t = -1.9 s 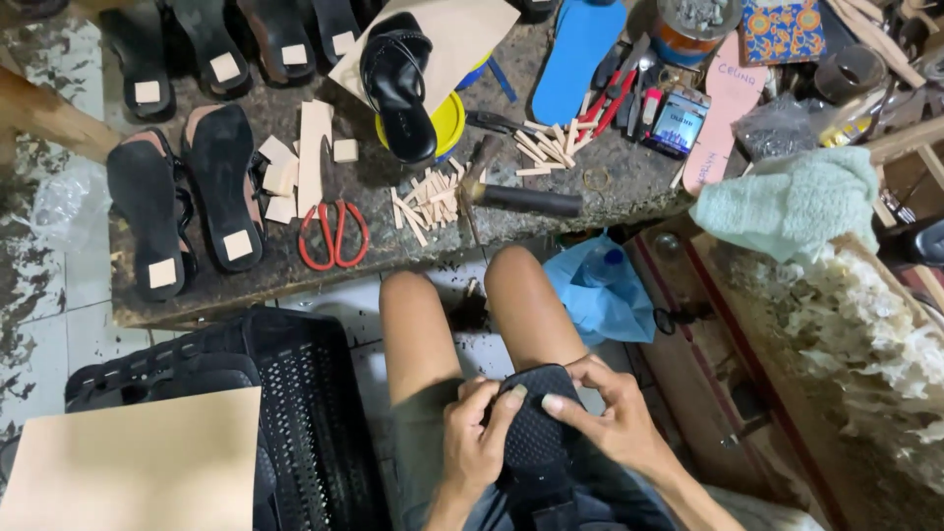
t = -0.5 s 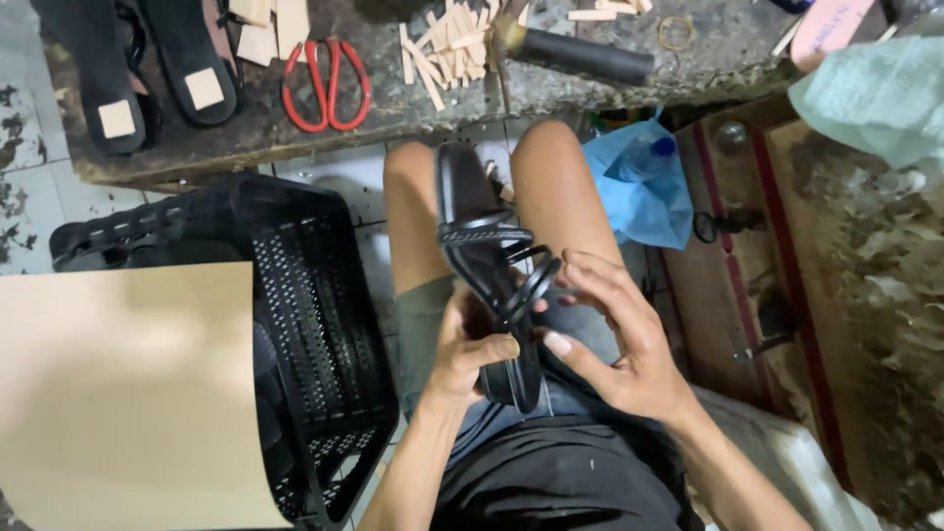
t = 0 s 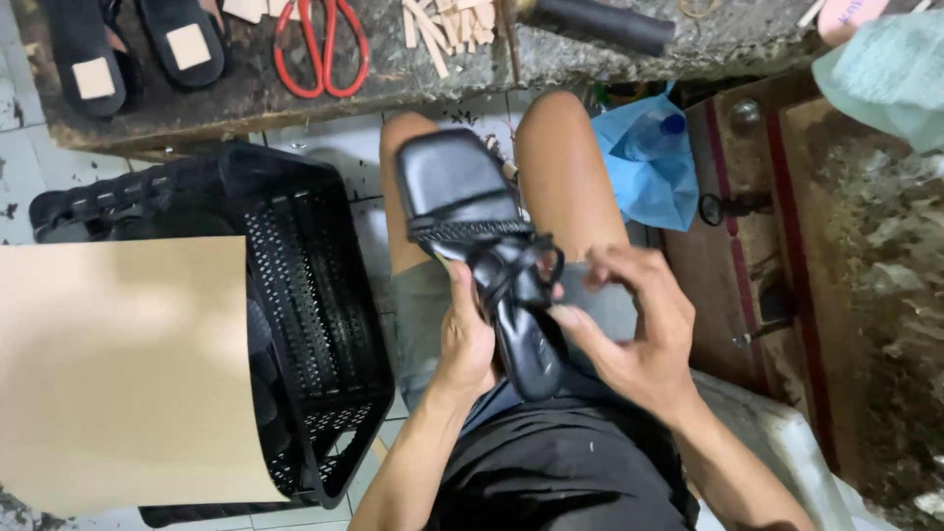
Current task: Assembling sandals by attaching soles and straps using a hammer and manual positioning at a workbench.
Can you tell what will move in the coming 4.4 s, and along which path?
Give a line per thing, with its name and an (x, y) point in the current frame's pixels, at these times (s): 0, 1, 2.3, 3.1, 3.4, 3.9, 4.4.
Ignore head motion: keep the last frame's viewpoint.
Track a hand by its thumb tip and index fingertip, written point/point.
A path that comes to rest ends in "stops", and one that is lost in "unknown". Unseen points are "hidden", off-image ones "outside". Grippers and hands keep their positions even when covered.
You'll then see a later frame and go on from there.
black strappy sandal: (484, 258) (476, 232) (523, 210) (529, 162) (624, 58) outside (665, 156)
left hand: (483, 236)/(532, 252) (538, 302)/(534, 278) (420, 97)/(413, 76) outside outside outside (397, 94)/(354, 11)
right hand: (544, 320)/(583, 251) (540, 372)/(585, 278) (584, 250)/(575, 238) (570, 227)/(612, 150) (644, 150)/(712, 84) outside (660, 168)/(833, 74)

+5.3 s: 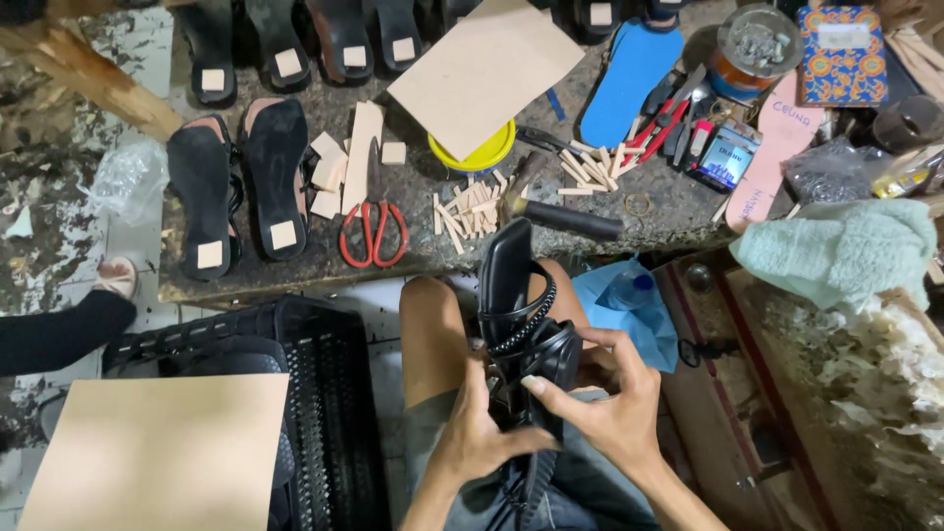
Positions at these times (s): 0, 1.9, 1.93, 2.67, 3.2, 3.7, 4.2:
black strappy sandal: (543, 406) hidden outside hidden hidden hidden hidden

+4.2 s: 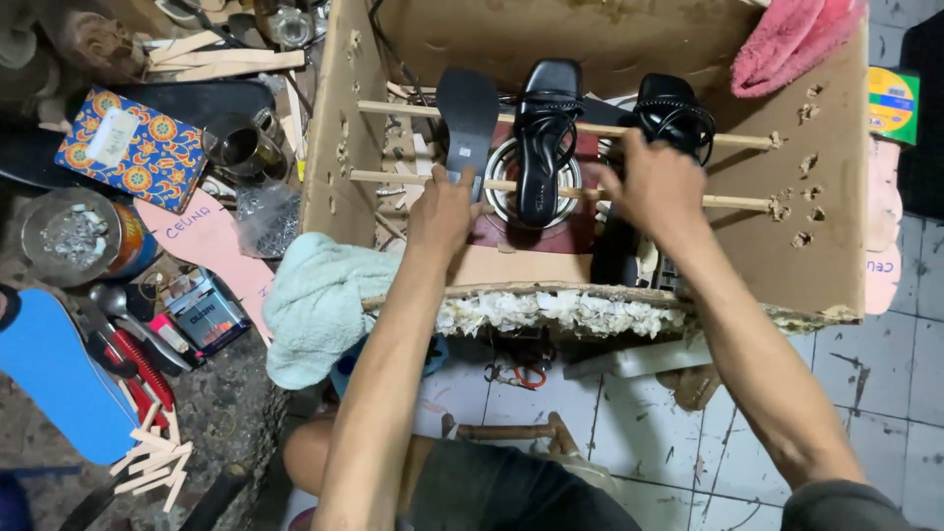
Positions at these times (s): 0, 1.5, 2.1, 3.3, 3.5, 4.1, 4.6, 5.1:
black strappy sandal: (667, 136) (560, 109) (659, 134) (674, 75) (708, 66) (639, 102) (625, 144) (636, 136)
black rubber sole: hidden (659, 157) hidden (638, 142) (651, 117) (424, 104) (406, 144) (406, 131)
left hand: (492, 209)/(472, 175) (483, 189)/(477, 170) (494, 200)/(477, 175) (540, 240)/(558, 210) (548, 226)/(561, 198) (427, 126)/(414, 112) (403, 145)/(373, 122) (471, 182)/(423, 132)
right hand: (589, 183)/(623, 162) (556, 173)/(585, 143) (640, 188)/(674, 157) (635, 170)/(686, 134) (645, 159)/(709, 126) (614, 172)/(671, 130) (592, 211)/(640, 181) (550, 136)/(548, 88)

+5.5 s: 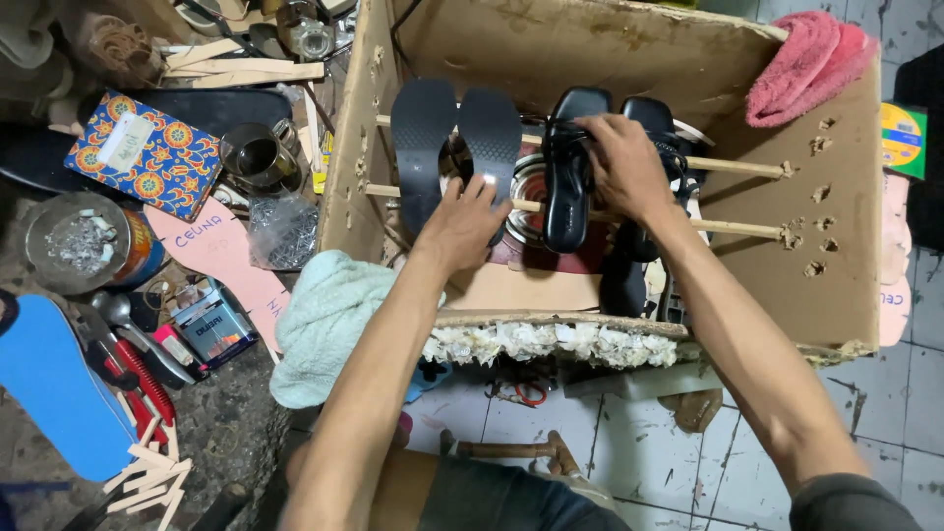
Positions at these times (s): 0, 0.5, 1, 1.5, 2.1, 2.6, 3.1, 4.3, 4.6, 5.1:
black strappy sandal with pink underside: (572, 167) (568, 186) (565, 182) (565, 180) (606, 115) (595, 127) (585, 134) (586, 139) (611, 118) (552, 177)
black rubber sole: (422, 150) (422, 150) (422, 150) (422, 150) (422, 150) (422, 150) (422, 150) (432, 134) stops
left hand: (483, 247)/(507, 201) (485, 234)/(506, 186) (491, 234)/(505, 186) (496, 239)/(509, 186) (485, 236)/(504, 187) (486, 238)/(506, 181) (493, 236)/(502, 180) (443, 188)/(438, 150) (460, 177)/(438, 150) (459, 176)/(442, 154)
right hand: (588, 143)/(575, 118) (584, 162)/(575, 156) (579, 151)/(573, 149) (576, 147)/(571, 150) (628, 105)/(639, 91) (592, 143)/(602, 110) (584, 154)/(592, 117) (585, 157)/(591, 121) (613, 126)/(628, 98) (581, 151)/(574, 148)

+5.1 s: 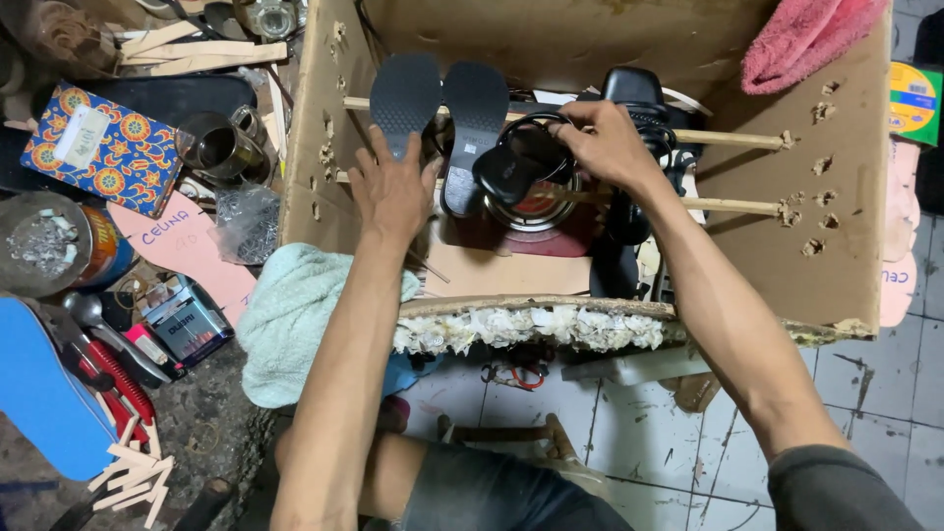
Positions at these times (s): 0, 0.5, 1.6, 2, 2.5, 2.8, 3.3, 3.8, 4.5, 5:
black strappy sandal with pink underside: (528, 159) (526, 166) outside outside outside outside outside outside outside outside
black rubber sole: (472, 136) (474, 131) (358, 350) hidden hidden hidden hidden hidden hidden hidden
black rubber sole: (401, 118) (403, 126) (293, 359) hidden hidden hidden hidden hidden hidden hidden
left hand: (432, 161)/(416, 138) (457, 188)/(471, 153) outside outside outside outside outside outside outside outside
right hand: (558, 130)/(553, 126) (560, 140)/(544, 146) outside outside outside outside outside outside outside outside

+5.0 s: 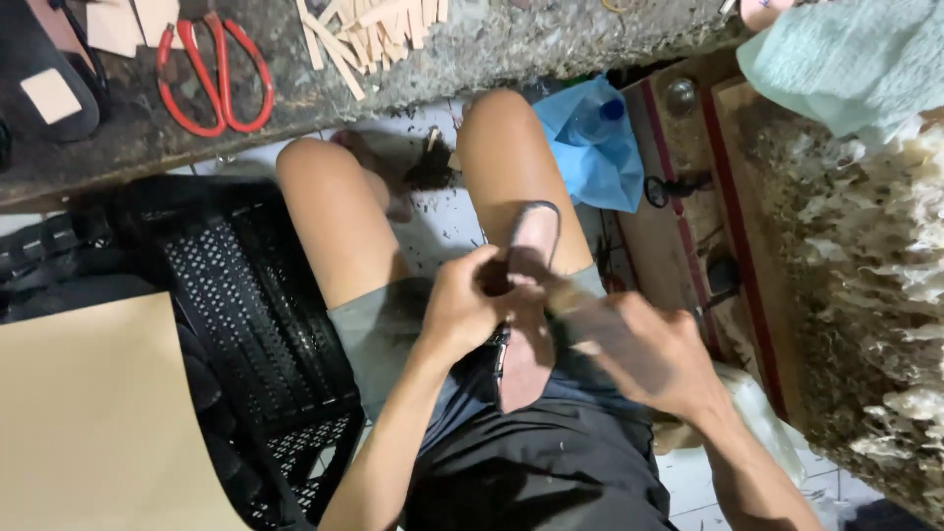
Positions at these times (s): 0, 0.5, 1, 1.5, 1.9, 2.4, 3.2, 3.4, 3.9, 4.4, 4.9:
black strappy sandal with pink underside: (525, 310) (464, 267) (472, 269) (478, 271) (479, 264) (477, 271) (452, 267) (445, 265) (439, 259) (423, 245) (423, 245)
hammer with black handle: (597, 324) (704, 262) (643, 254) (634, 299) (660, 324) (579, 365) (535, 25) outside outside stops
small beige strip: hidden hidden hidden hidden hidden hidden hidden hidden outside outside (458, 105)
left hand: (525, 289)/(518, 258) (437, 290)/(410, 251) (442, 297)/(412, 267) (454, 296)/(428, 285) (441, 289)/(420, 281) (450, 291)/(430, 275) (396, 290)/(374, 274) (392, 292)/(363, 276) (386, 279)/(353, 256) (400, 106)/(364, 49) (295, 54)/(303, 43)
right hand: (603, 323)/(609, 324) (694, 271)/(659, 276) (633, 266)/(619, 308) (619, 310)/(599, 330) (637, 332)/(610, 356) (578, 381)/(582, 373) (530, 53)/outside (525, 17)/outside outside outside (490, 99)/(490, 92)

